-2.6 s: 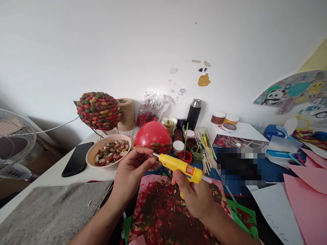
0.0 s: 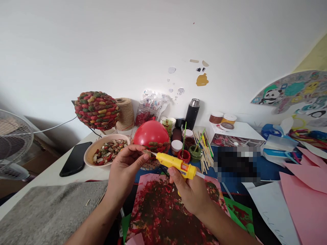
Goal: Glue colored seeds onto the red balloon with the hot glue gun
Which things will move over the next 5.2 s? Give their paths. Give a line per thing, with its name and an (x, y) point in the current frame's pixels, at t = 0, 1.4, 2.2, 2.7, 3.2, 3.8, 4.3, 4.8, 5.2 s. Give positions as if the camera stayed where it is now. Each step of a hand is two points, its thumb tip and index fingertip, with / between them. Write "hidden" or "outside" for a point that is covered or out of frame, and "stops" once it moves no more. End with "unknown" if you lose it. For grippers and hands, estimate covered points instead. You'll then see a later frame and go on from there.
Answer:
yellow hot glue gun: (176, 165) (170, 169) (184, 158) (185, 157) (185, 157) (183, 159) (179, 161) (177, 162) (176, 163)
small painted seed shell: (147, 152) (141, 149) (132, 145) (96, 120) (138, 144) (146, 145) stops
left hand: (149, 153)/(144, 149) (142, 150)/(136, 146) (133, 144)/(135, 143) (102, 122)/(93, 119) (137, 144)/(139, 144) (143, 143)/(146, 146) stops
right hand: (170, 165)/(171, 182) (164, 170)/(168, 186) (180, 160)/(173, 174) (182, 158)/(171, 170) (182, 159)/(171, 169) (177, 162)/(169, 172) (173, 163)/(170, 177) (170, 165)/(172, 181) (170, 166)/(173, 182)

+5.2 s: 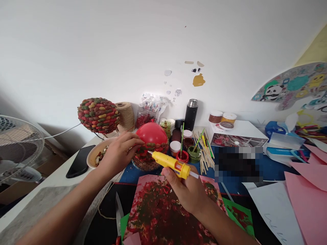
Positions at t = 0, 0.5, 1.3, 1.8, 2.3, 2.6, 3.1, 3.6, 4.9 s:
yellow hot glue gun: (171, 163) (169, 165) (176, 158) (173, 157) (175, 157) (177, 159) (179, 160) (175, 163) (165, 172)
left hand: (139, 143)/(144, 145) (138, 143)/(143, 145) (130, 142)/(131, 134) (143, 153)/(139, 133) (146, 155)/(140, 135) (144, 153)/(137, 134) (104, 144)/(109, 143) (110, 151)/(115, 151) (117, 145)/(117, 148)
right hand: (163, 167)/(168, 182) (162, 168)/(166, 182) (170, 161)/(165, 164) (169, 160)/(164, 161) (171, 159)/(167, 159) (172, 163)/(169, 164) (172, 163)/(166, 165) (168, 167)/(164, 173) (156, 178)/(157, 182)

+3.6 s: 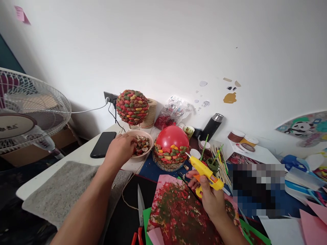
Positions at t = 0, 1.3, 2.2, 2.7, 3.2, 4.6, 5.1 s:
yellow hot glue gun: (204, 171) (195, 178) (192, 178) (194, 177) (194, 179) (188, 183) (186, 184)
small green seed shell: hidden hidden hidden hidden hidden (144, 129) (146, 135)
left hand: (135, 142)/(137, 143) (140, 138)/(138, 140) (140, 138)/(139, 140) (141, 137)/(142, 136) (142, 138)/(145, 136) (145, 135)/(147, 131) (146, 137)/(148, 134)
right hand: (200, 174)/(189, 178) (189, 182)/(183, 185) (186, 181)/(183, 189) (187, 181)/(182, 184) (187, 181)/(181, 185) (183, 188)/(183, 195) (181, 189)/(184, 197)

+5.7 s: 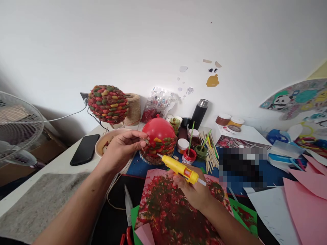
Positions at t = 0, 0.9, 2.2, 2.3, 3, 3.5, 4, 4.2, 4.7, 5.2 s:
yellow hot glue gun: (180, 169) (191, 162) (196, 155) (197, 154) (187, 167) stops
small green seed shell: (147, 142) (159, 153) hidden hidden (153, 148) (156, 150) (158, 151) stops
left hand: (148, 143)/(145, 136) (160, 156)/(157, 149) (168, 226)/(191, 214) (168, 210)/(183, 198) (154, 149)/(148, 144) (157, 151)/(152, 146) (160, 154)/(156, 149) (161, 154)/(156, 150) (162, 154)/(157, 152) (162, 155)/(158, 153)
right hand: (174, 175)/(168, 179) (190, 165)/(174, 177) (198, 155)/(177, 159) (200, 155)/(178, 160) (186, 172)/(172, 178) (184, 172)/(176, 184) (183, 170)/(176, 184) (182, 170)/(175, 182) (183, 168)/(179, 183) (183, 168)/(178, 183)

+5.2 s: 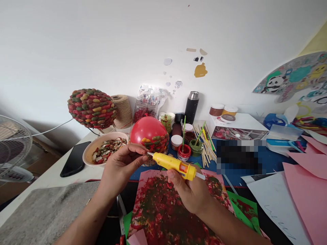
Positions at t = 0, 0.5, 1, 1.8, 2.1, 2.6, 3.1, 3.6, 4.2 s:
yellow hot glue gun: (174, 165) (174, 165) (174, 164) (173, 164) (173, 164) (172, 165) (172, 165) (169, 167) (168, 171)
small green seed shell: (146, 152) (146, 152) (147, 152) (145, 152) (145, 152) (145, 152) (145, 152) (125, 141) (117, 138)
left hand: (149, 156)/(145, 154) (149, 156)/(145, 154) (148, 156)/(144, 154) (146, 155)/(142, 151) (146, 154)/(143, 150) (145, 154)/(141, 151) (145, 154)/(141, 151) (125, 143)/(118, 141) (118, 140)/(112, 138)
right hand: (169, 168)/(169, 183) (169, 167)/(168, 182) (169, 167)/(169, 182) (169, 166)/(170, 181) (168, 167)/(170, 182) (167, 166)/(170, 183) (165, 167)/(171, 184) (162, 169)/(169, 186) (161, 173)/(169, 188)

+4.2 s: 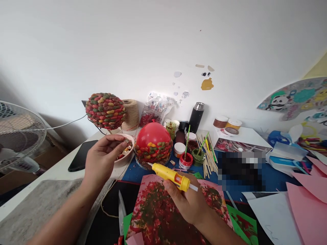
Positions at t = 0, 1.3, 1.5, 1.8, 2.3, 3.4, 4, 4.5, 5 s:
yellow hot glue gun: (171, 176) (164, 184) (162, 186) (160, 189) (158, 193) (177, 188) (178, 172) (175, 175) (179, 175)
small green seed shell: (127, 140) (144, 145) (145, 146) (146, 146) (147, 145) hidden hidden hidden hidden
left hand: (128, 142)/(122, 139) (142, 145)/(145, 145) stops
right hand: (164, 177)/(170, 193) (157, 188)/(168, 199) (155, 191)/(164, 199) (153, 195)/(161, 199) (148, 202)/(162, 203) (165, 189)/(165, 196) (171, 174)/(172, 189) (168, 176)/(168, 190) (173, 177)/(166, 184)

